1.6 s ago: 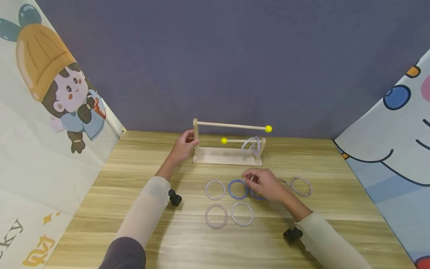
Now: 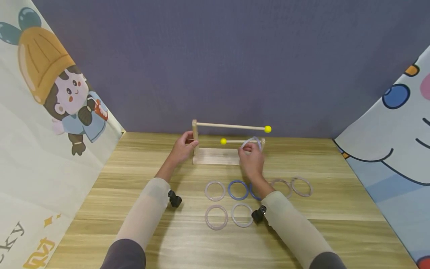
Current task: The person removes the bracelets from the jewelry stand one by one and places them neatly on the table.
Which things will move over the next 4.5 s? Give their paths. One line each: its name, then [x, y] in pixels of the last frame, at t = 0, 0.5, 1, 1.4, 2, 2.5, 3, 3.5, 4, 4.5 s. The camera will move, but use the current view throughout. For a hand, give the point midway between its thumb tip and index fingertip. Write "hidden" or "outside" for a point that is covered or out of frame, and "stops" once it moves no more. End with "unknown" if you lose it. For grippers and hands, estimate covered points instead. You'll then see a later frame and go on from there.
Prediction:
white bracelet: [251, 146] [251, 146] [246, 145] [240, 144] [231, 145] [225, 146] [222, 147] [223, 152] [228, 158] [232, 173]
right hand: [244, 148] [245, 148] [244, 148] [240, 148] [232, 149] [226, 149] [224, 151] [225, 157] [230, 165] [235, 179]

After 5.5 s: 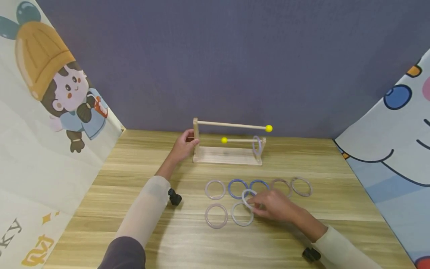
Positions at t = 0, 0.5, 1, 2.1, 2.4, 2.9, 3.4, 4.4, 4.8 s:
white bracelet: [250, 199] [259, 206] [264, 210] [267, 213] stops
right hand: [253, 208] [263, 216] [267, 221] [270, 226] [268, 225] [266, 191] [269, 169] [260, 149] [261, 148]

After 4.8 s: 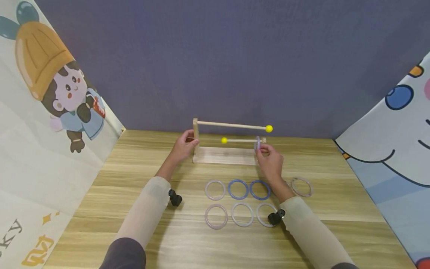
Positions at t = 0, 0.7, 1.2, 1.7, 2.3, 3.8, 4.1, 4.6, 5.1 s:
lavender bracelet: [258, 146] [256, 145] [252, 145] [245, 145] [237, 143] [223, 143] [223, 146] [229, 152] [238, 159]
right hand: [261, 148] [258, 147] [254, 147] [248, 147] [239, 146] [226, 147] [226, 149] [232, 156] [242, 163]

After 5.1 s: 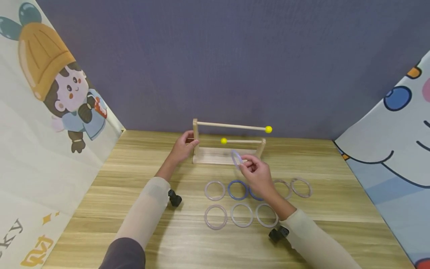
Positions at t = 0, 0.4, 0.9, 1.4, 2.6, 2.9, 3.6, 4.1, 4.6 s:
lavender bracelet: [237, 159] [246, 162] [259, 172] [274, 177] [287, 202] [288, 206] [288, 212] stops
right hand: [242, 163] [252, 168] [265, 176] [279, 180] [288, 208] [292, 214] [292, 224] [291, 225] [288, 215]

